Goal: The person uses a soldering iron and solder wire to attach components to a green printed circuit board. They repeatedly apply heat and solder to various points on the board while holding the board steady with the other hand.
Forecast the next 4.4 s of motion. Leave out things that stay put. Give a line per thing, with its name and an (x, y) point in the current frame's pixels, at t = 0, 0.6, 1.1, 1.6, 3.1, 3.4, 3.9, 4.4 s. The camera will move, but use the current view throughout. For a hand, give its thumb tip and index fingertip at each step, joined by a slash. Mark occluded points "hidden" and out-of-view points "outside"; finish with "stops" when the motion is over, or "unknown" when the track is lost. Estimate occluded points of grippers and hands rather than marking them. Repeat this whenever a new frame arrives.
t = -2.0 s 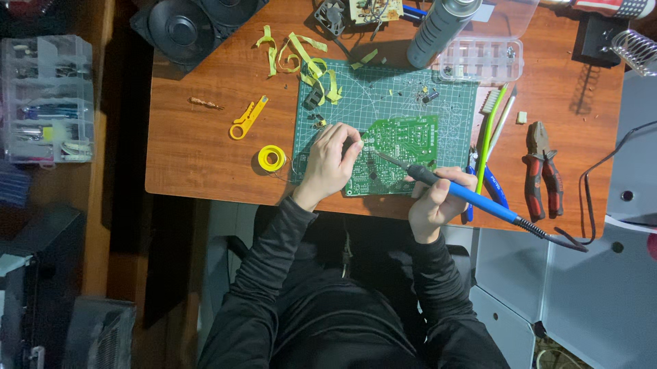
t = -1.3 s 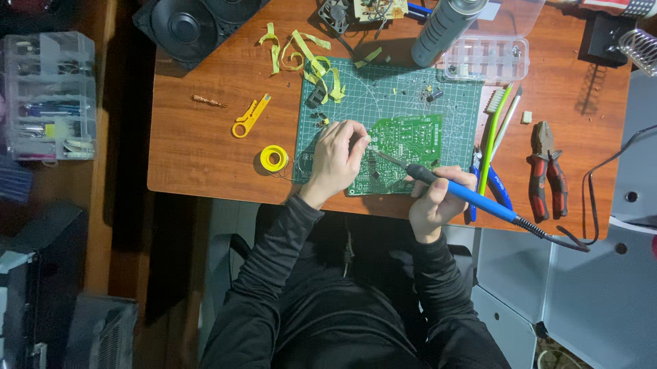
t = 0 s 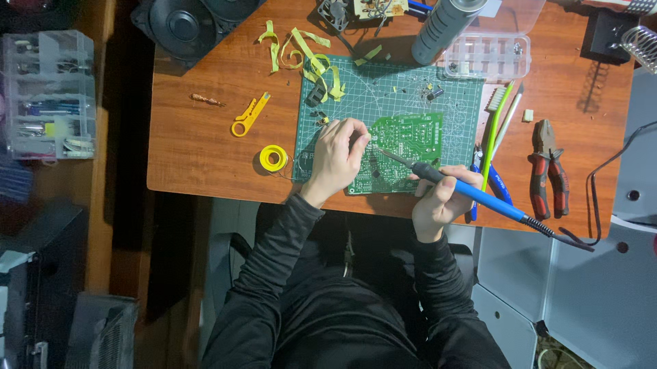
blue soldering iron: (468, 191) (467, 189) (465, 187) (466, 186) (471, 187) (474, 188) (483, 183) (487, 182)
left hand: (367, 134)/(365, 136) (368, 135)/(365, 137) (368, 133)/(366, 136) (368, 134)/(365, 137) (346, 126)/(349, 123) (345, 135)/(347, 121) (372, 157)/(358, 154) (367, 154)/(368, 146)
right hand: (453, 177)/(440, 172) (450, 174)/(442, 170) (448, 173)/(439, 169) (447, 170)/(439, 168) (453, 173)/(442, 168) (459, 173)/(443, 168) (472, 172)/(461, 167) (483, 172)/(471, 164)

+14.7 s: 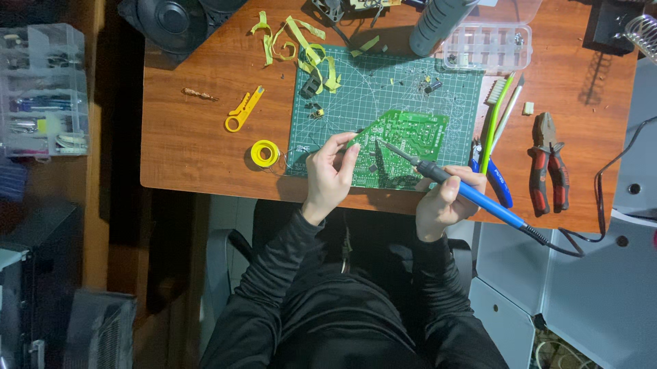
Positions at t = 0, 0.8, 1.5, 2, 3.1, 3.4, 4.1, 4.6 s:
blue soldering iron: (466, 190) (466, 190) (465, 189) (465, 189) (471, 170) (475, 167) (470, 166) (467, 164)
right hand: (451, 176)/(444, 174) (452, 177)/(445, 175) (449, 176)/(443, 174) (448, 175)/(443, 173) (468, 167)/(463, 153) (465, 161)/(465, 150) (466, 153)/(460, 155) (460, 151)/(454, 153)

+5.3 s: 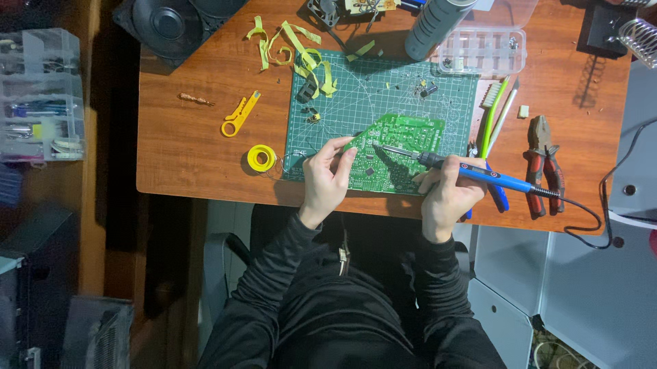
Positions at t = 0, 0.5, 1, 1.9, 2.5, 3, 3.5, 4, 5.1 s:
blue soldering iron: (462, 168) (462, 173) (462, 177) (460, 179) (460, 179) (461, 180) (469, 175) (474, 180) (472, 180)
left hand: (349, 151)/(354, 144) (350, 150)/(354, 144) (350, 151)/(353, 144) (350, 151)/(353, 144) (350, 151)/(354, 144) (350, 151)/(353, 144) (350, 152)/(352, 146) (356, 153)/(353, 144) (336, 123)/(333, 113)
right hand: (453, 155)/(448, 158) (453, 159)/(448, 164) (453, 164)/(452, 168) (451, 164)/(453, 165) (450, 165)/(453, 167) (450, 164)/(452, 165) (463, 166)/(460, 163) (472, 173)/(465, 168) (466, 174)/(460, 166)

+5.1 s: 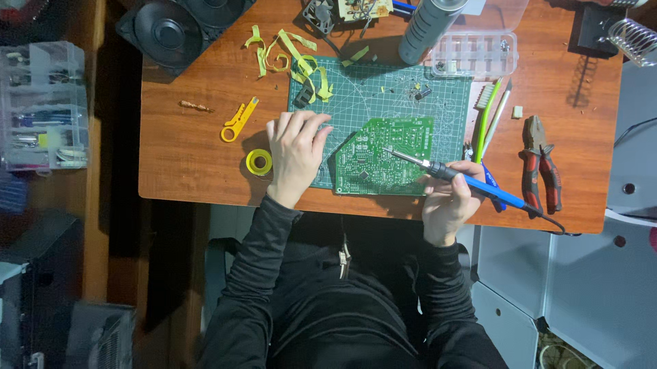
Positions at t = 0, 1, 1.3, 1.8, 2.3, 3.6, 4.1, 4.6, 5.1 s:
blue soldering iron: (467, 180) (460, 185) (461, 186) (459, 187) (459, 186) (451, 190) stops
left hand: (332, 128)/(329, 117) (352, 142)/(349, 139) (356, 144)/(353, 142) (354, 141)/(354, 143) (355, 142)/(355, 142) (352, 137)/(354, 137) stops
right hand: (461, 175)/(456, 167) (447, 176)/(446, 172) (443, 174)/(443, 172) (434, 173)/(435, 171) (437, 174)/(437, 171) (419, 176)/(423, 172) stops

